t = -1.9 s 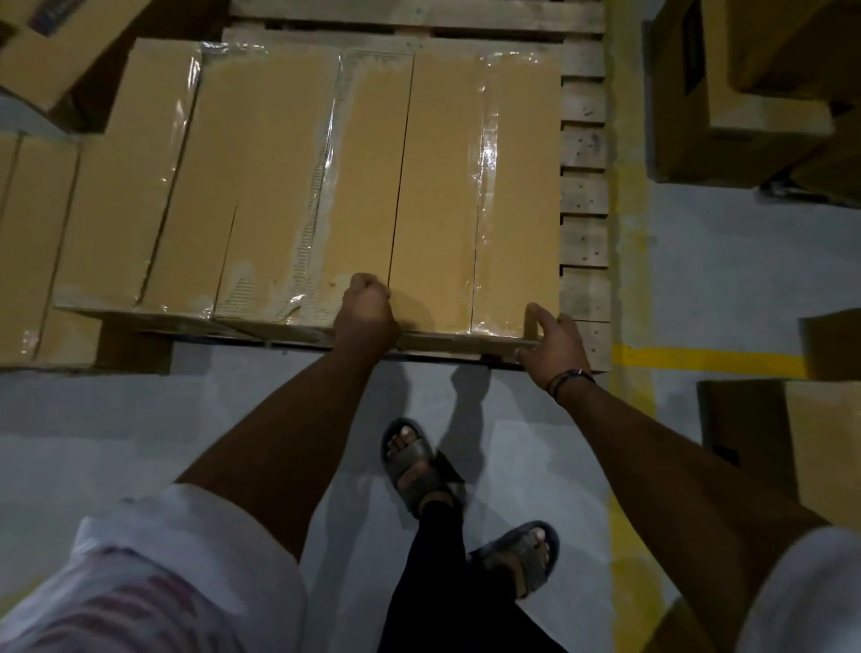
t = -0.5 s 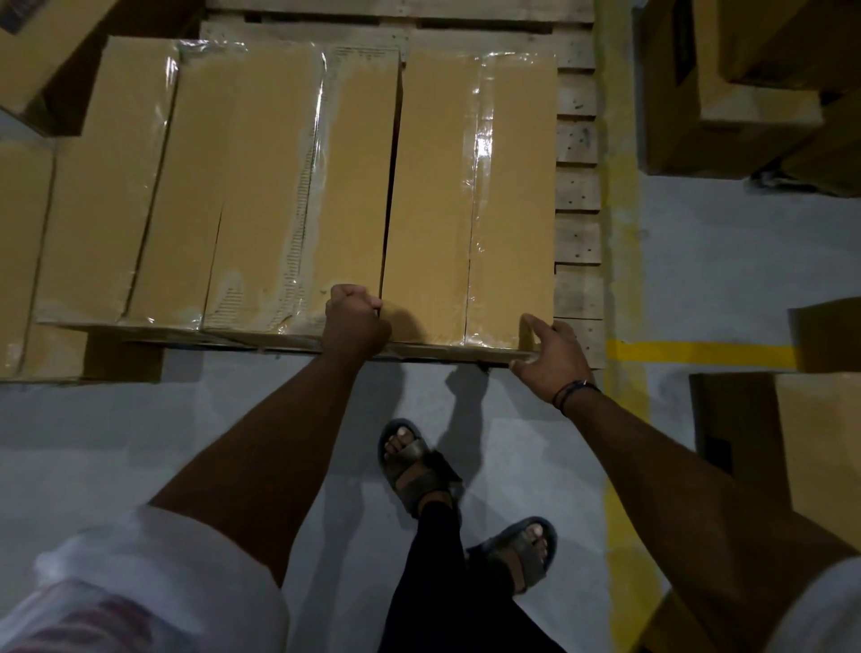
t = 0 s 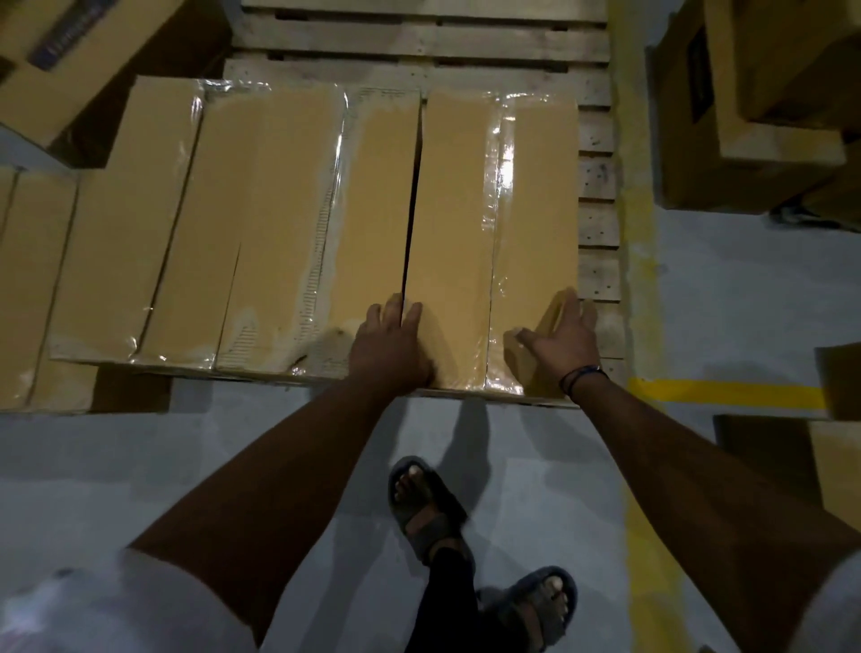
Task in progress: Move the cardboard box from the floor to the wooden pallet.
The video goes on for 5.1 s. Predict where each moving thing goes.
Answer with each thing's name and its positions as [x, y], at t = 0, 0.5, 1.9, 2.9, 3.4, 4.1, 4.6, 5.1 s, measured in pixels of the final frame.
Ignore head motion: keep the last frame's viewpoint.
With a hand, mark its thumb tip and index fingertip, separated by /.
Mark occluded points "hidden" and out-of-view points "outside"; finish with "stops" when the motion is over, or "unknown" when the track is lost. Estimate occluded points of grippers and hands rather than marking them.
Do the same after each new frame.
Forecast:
brown cardboard box with clear tape: [492, 242] [489, 239] [478, 243] [468, 238] stops
left hand: [435, 364]/[414, 301] [442, 341]/[415, 276] [512, 312]/[483, 231] [560, 358]/[552, 305] [684, 491]/[684, 432] outside outside outside
right hand: [516, 330]/[567, 290] [516, 291]/[549, 274] [552, 271]/[558, 269] [594, 333]/[624, 310] [747, 474]/[794, 465] outside outside outside

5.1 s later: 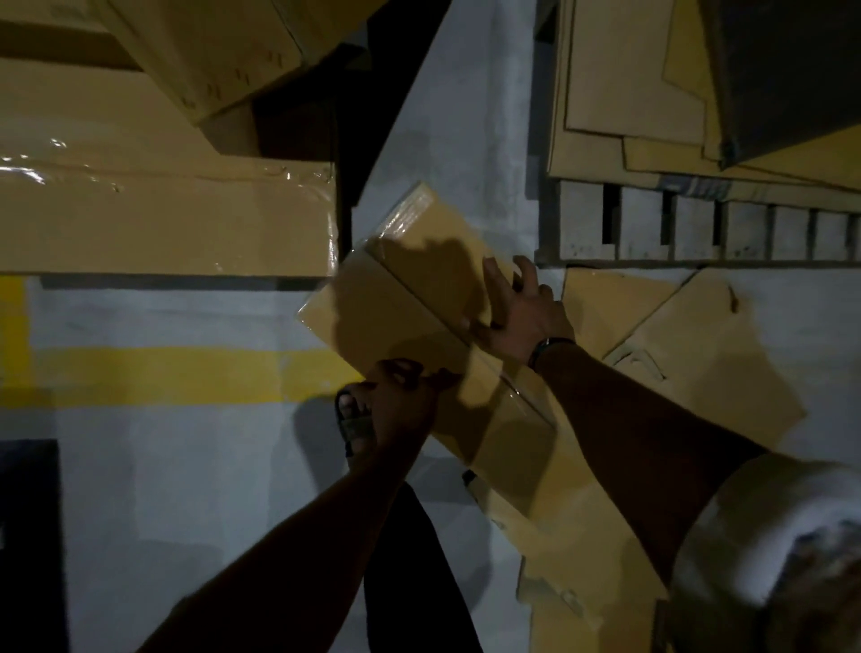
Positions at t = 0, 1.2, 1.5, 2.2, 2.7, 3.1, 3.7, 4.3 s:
brown cardboard box with clear tape: [437, 347] outside hidden outside outside outside outside outside
left hand: [447, 373]/[414, 370] outside outside outside outside outside outside outside
right hand: [463, 324]/[489, 259] outside outside outside outside outside outside outside

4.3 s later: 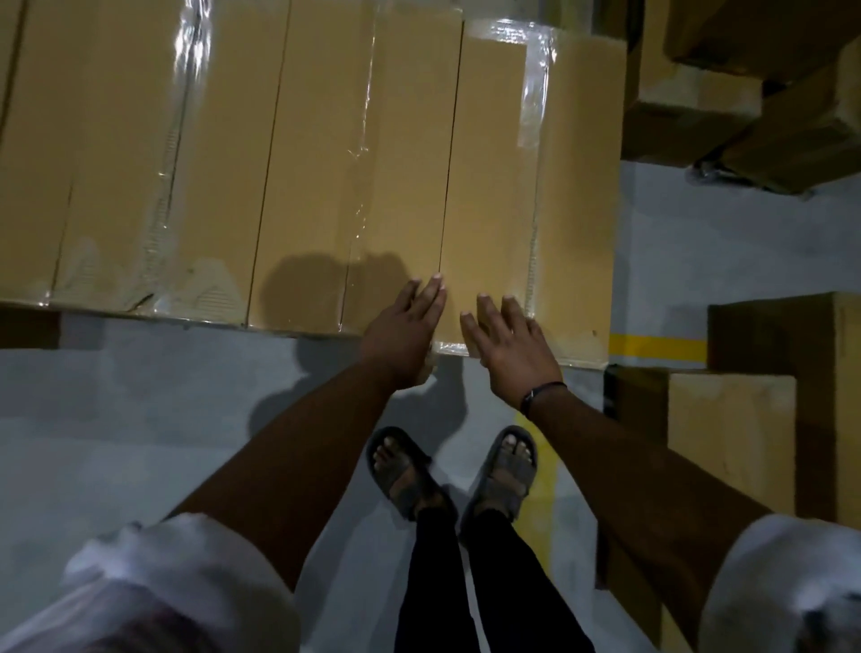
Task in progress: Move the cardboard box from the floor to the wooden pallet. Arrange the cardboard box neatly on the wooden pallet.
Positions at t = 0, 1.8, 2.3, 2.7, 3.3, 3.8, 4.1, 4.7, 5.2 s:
brown cardboard box with clear tape: [533, 195] [499, 245] [481, 262] [488, 259] [495, 253] [488, 249] [488, 244] [451, 217] [451, 217]
left hand: [435, 351]/[440, 281] [496, 171]/[461, 119] [511, 116]/[474, 58] [512, 141]/[474, 88] [496, 148]/[458, 97] [484, 147]/[444, 96] [505, 127]/[465, 72] outside unknown

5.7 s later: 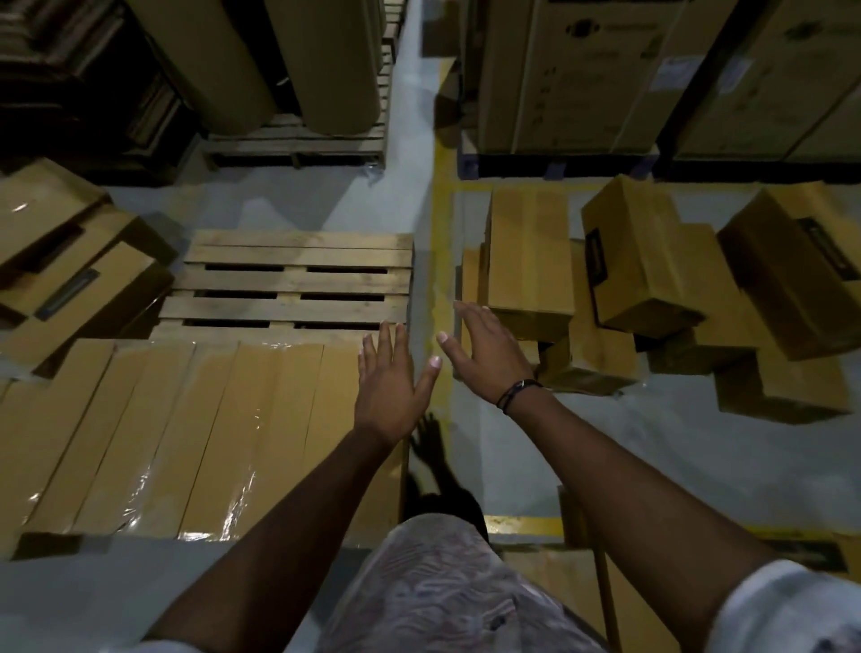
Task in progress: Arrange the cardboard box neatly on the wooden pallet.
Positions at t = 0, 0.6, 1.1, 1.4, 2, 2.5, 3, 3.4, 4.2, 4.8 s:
brown cardboard box with yellowish tape: [529, 259] [529, 259] [529, 259] [529, 259] [529, 259] [529, 259] [529, 259] [529, 259] [516, 270] [498, 281]
left hand: [434, 358]/[398, 323] [430, 194]/[401, 181] [428, 89]/[407, 86] [441, 64]/[424, 62] [509, 13]/[502, 24] [531, 23]/[552, 42] [501, 34]/[526, 58] [471, 47]/[497, 75] [537, 214]/[554, 232] [512, 231]/[527, 251]
right hand: [444, 333]/[458, 304] [435, 183]/[444, 169] [440, 87]/[450, 84] [452, 64]/[462, 65] [508, 34]/[520, 52] [546, 45]/[556, 63] [491, 55]/[495, 79] [453, 79]/[449, 107] [509, 217]/[502, 235] [504, 230]/[492, 248]

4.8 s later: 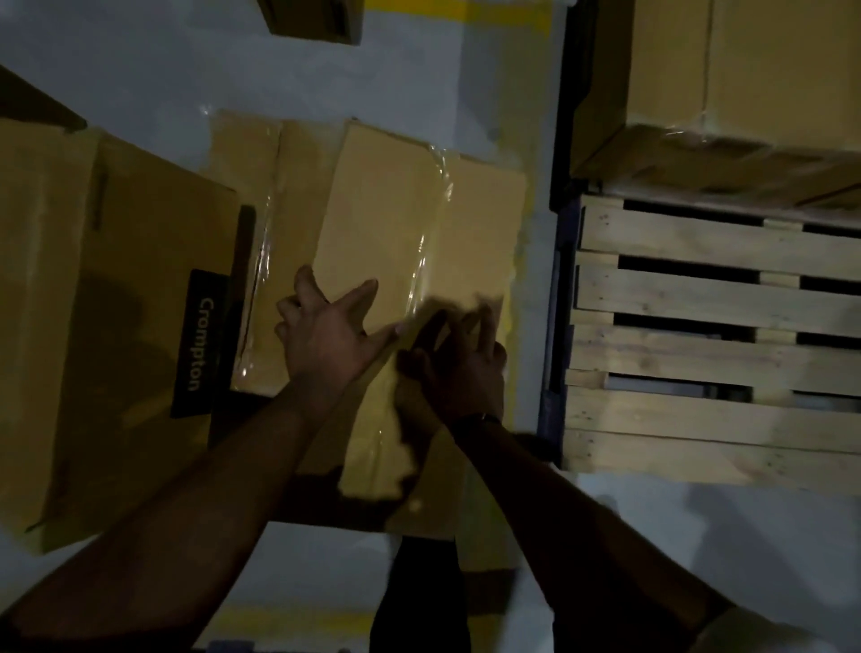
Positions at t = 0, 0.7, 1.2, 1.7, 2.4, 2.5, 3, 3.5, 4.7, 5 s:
brown cardboard box with yellowish tape: [410, 323] [715, 369] [691, 339] [701, 347] [709, 371] [712, 368] [712, 351] [711, 352] [710, 346] [719, 347]
left hand: [404, 326]/[371, 282] [738, 372]/[694, 321] [696, 347]/[661, 295] [677, 492]/[657, 414] [603, 495]/[642, 447] [606, 488]/[645, 443] [614, 474]/[644, 425] [650, 481]/[643, 396] [648, 473]/[642, 390] [645, 477]/[647, 396]
right hand: [416, 354]/[451, 313] [724, 409]/[743, 351] [710, 362]/[725, 312] [706, 473]/[715, 414] [733, 505]/[716, 458] [734, 498]/[717, 455] [715, 482]/[731, 434] [690, 478]/[741, 405] [692, 476]/[735, 405] [694, 489]/[739, 416]

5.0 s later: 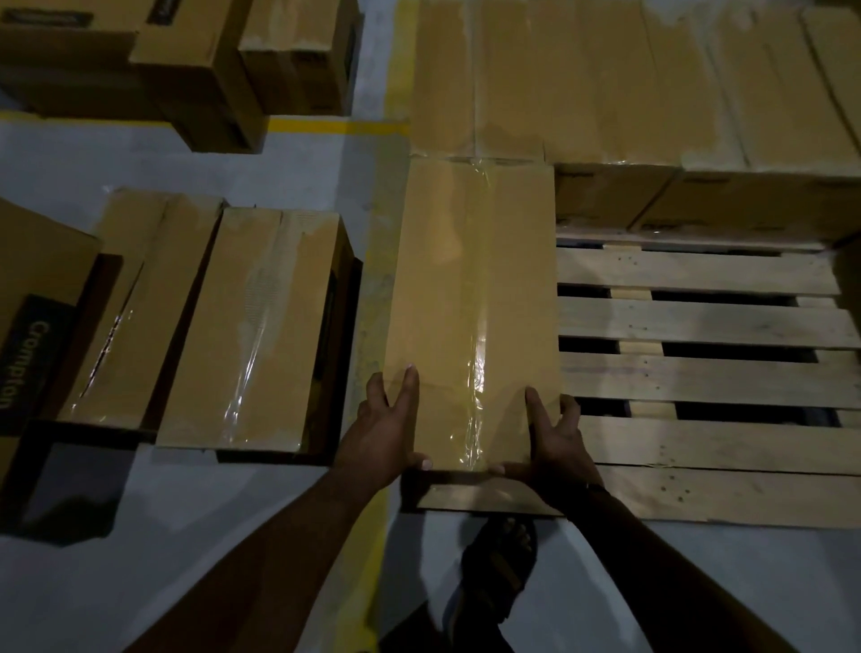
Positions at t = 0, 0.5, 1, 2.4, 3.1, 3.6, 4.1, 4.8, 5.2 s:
brown cardboard box with torn pale strip: [257, 326] [257, 326] [257, 326] [257, 326] [257, 326] [257, 326] [257, 326] [269, 312] [251, 303]
left hand: [433, 463]/[410, 362] [434, 454]/[408, 356] [435, 452]/[412, 354] [447, 454]/[427, 350] [449, 396]/[413, 321] [373, 339]/[346, 294] [236, 332]/[219, 297] [238, 326]/[217, 289] [227, 282]/[198, 255]
right hand: [491, 474]/[532, 388] [500, 455]/[535, 374] [502, 462]/[542, 381] [488, 449]/[511, 367] [470, 395]/[492, 343] [401, 347]/[420, 297] [269, 331]/[295, 291] [258, 331]/[290, 299] [238, 290]/[279, 266]

